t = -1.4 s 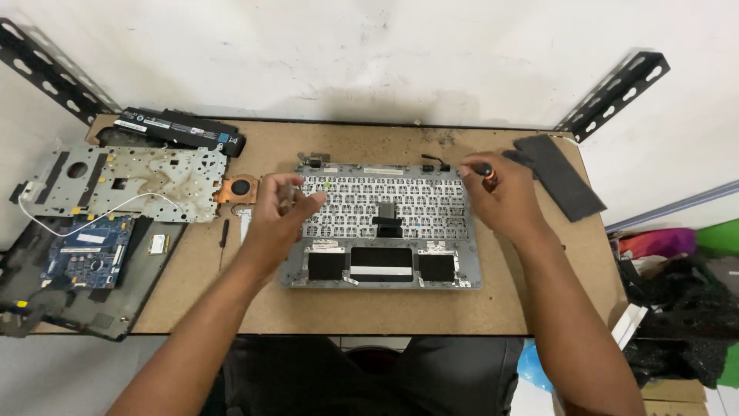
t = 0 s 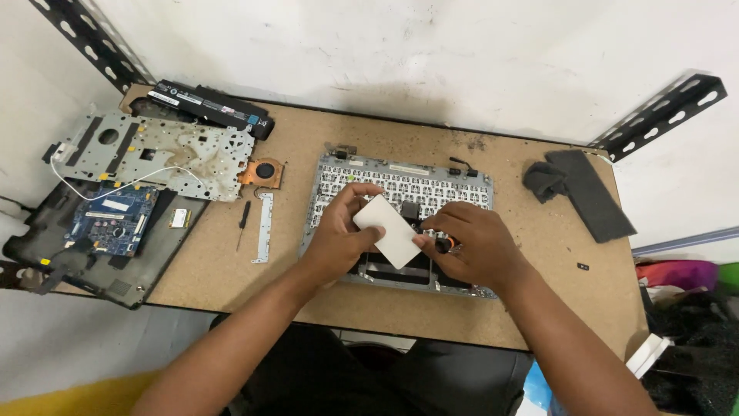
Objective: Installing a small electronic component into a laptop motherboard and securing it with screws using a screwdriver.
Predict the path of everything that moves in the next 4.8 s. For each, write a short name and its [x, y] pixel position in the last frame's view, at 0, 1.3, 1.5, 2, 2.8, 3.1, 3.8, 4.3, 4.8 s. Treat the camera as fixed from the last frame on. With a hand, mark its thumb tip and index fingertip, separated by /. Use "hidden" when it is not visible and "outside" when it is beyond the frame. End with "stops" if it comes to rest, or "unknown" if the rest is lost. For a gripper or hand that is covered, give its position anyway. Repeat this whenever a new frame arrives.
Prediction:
touchpad module with green circuit board: [388, 231] [404, 225] [408, 225] [404, 229] [406, 256] stops
orange and black screwdriver: [446, 244] [437, 262] [450, 254] [483, 232] [458, 234] [457, 236] [446, 249] [445, 244] [444, 241]
left hand: [381, 230]/[381, 191] [400, 233]/[392, 205] [403, 239]/[392, 197] [376, 232]/[381, 228] [386, 244]/[399, 242] [389, 251]/[403, 241] [390, 252]/[410, 237] [384, 248]/[403, 234] [384, 245]/[402, 238]
right hand: [416, 236]/[420, 229] [416, 234]/[410, 227] [421, 232]/[423, 228] [436, 218]/[446, 208] [426, 237]/[422, 238] [424, 239]/[421, 237] [416, 240]/[415, 239] stops

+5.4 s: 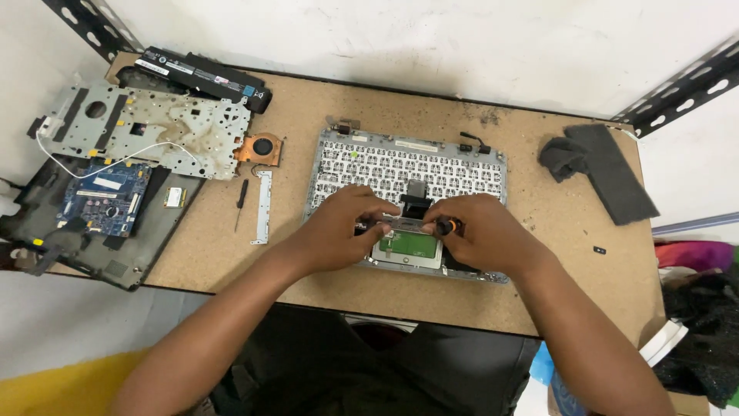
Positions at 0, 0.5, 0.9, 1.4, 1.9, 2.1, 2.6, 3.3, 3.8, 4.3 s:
touchpad module with green circuit board: [410, 244] [407, 246] [407, 246] [400, 245] [397, 245] [399, 244] [405, 242] [410, 245] [425, 246] [432, 230]
orange and black screwdriver: [448, 225] [444, 226] [442, 228] [443, 224] [438, 224] [438, 225] [438, 224] [470, 211] [546, 183] [599, 155]
left hand: [384, 227]/[399, 216] [372, 266]/[373, 260] [371, 270]/[367, 269] [364, 254]/[366, 256] [361, 251]/[369, 251] [359, 252]/[380, 249] [366, 258]/[388, 246] [381, 261]/[388, 254] [398, 276]/[389, 249] [394, 269]/[388, 244]
right hand: [432, 226]/[421, 223] [440, 229]/[422, 223] [443, 230]/[419, 221] [442, 229]/[421, 221] [440, 228]/[418, 218] [440, 229]/[420, 222] [435, 232]/[420, 226] [435, 208]/[429, 206] [580, 131]/[523, 156] [600, 121]/[551, 152]

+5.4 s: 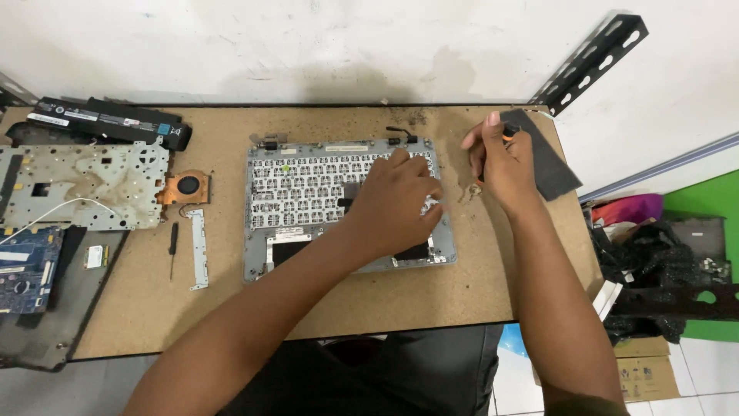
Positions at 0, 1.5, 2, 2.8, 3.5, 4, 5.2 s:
orange and black screwdriver: [503, 140] [516, 139] [517, 146] [518, 151] [521, 149] [470, 167] [433, 178]
left hand: [440, 203]/[435, 202] [465, 196]/[460, 204] [455, 199]/[459, 191] [471, 184]/[478, 185] [455, 172]/[460, 169] [394, 164]/[405, 160] [355, 165]/[368, 159]
right hand: [497, 114]/[461, 146] [510, 110]/[472, 142] [521, 106]/[480, 138] [554, 100]/[497, 132] [580, 107]/[514, 128] [527, 146]/[466, 157] [475, 164]/[428, 172]

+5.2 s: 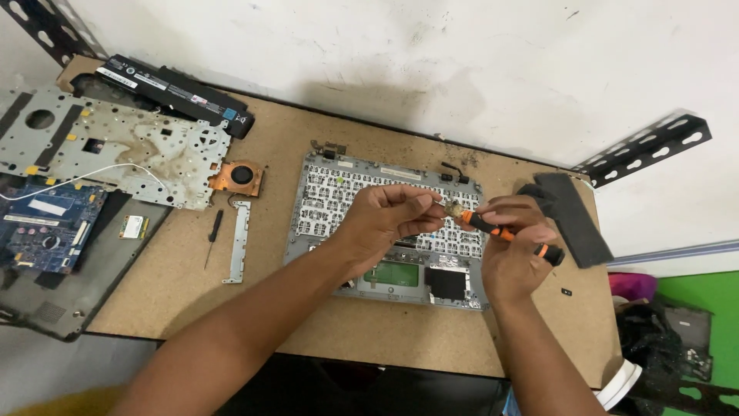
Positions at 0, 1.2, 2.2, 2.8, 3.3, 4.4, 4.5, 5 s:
orange and black screwdriver: [499, 230] [500, 234] [474, 233] [465, 236] [466, 236] [467, 238] stops
left hand: [428, 200]/[437, 196] [431, 209]/[436, 207] [421, 224]/[430, 225] [419, 225]/[423, 223] [420, 228]/[424, 224] [405, 292]/[407, 288] [415, 317]/[418, 287] [420, 327]/[417, 286]
right hand: [550, 229]/[492, 223] [486, 215]/[490, 212] [448, 214]/[444, 216] [438, 217]/[432, 221] [438, 216]/[433, 222] [432, 223]/[424, 232] [431, 223]/[421, 232] [430, 230]/[421, 236]

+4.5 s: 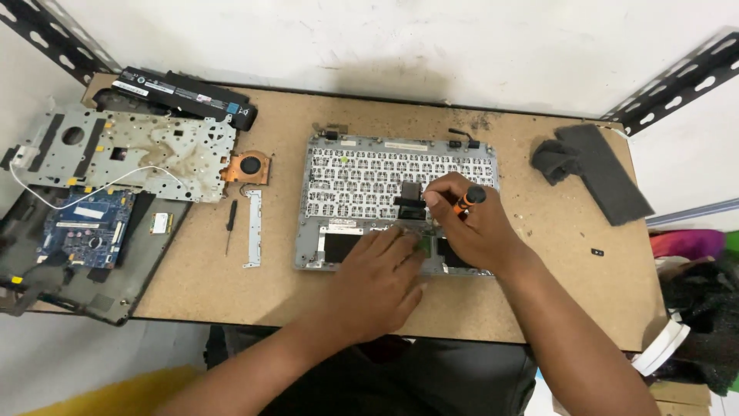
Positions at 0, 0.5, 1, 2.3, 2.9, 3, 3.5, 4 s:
orange and black screwdriver: [465, 202] [461, 204] [459, 202] [459, 196] [482, 167] [480, 161] [446, 189] [447, 197]
small black screwdriver: [230, 224] [230, 224] [230, 224] [241, 215] [313, 217] [331, 222] [417, 246] [444, 257]
left hand: [422, 285]/[424, 256] [429, 295]/[424, 254] [437, 296]/[425, 253] [242, 228]/[228, 231] [306, 227]/[306, 226] [322, 232]/[324, 232] [407, 249]/[408, 251] [446, 264]/[445, 265]
right hand: [428, 189]/[421, 199] [427, 196]/[421, 204] [424, 200]/[431, 204] [423, 197]/[420, 198] [454, 157]/[468, 153] [456, 160]/[472, 152] [435, 208]/[446, 185] [447, 255]/[441, 243]

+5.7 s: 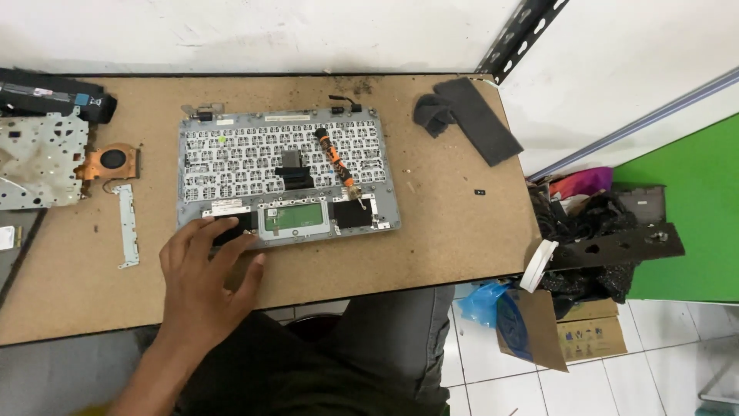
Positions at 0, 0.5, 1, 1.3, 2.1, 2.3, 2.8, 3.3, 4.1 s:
orange and black screwdriver: [338, 165] [338, 165] [338, 165] [338, 165] [335, 131] [335, 132] [330, 141] [325, 144] [334, 137]
left hand: [260, 260]/[254, 238] [240, 259]/[240, 249] [264, 260]/[263, 252] [277, 257]/[276, 245] [292, 267]/[283, 236] [294, 267]/[285, 234] [294, 264]/[284, 235] [292, 262]/[283, 236] [313, 226]/[313, 210]

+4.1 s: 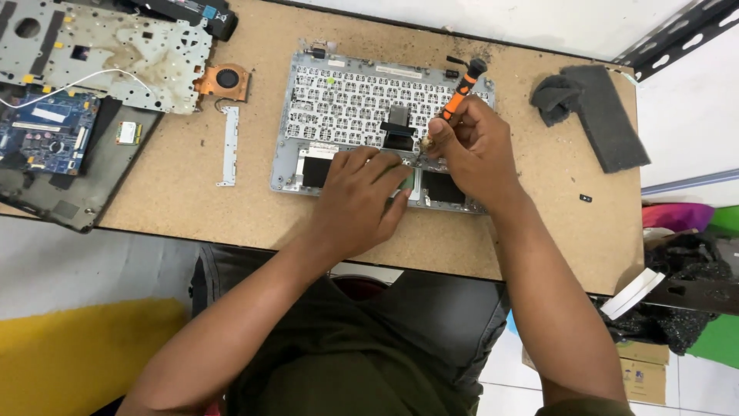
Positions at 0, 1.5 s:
left hand: [409, 192]/[411, 175] [415, 158]/[418, 156]
right hand: [430, 120]/[443, 129] [448, 118]/[441, 115]

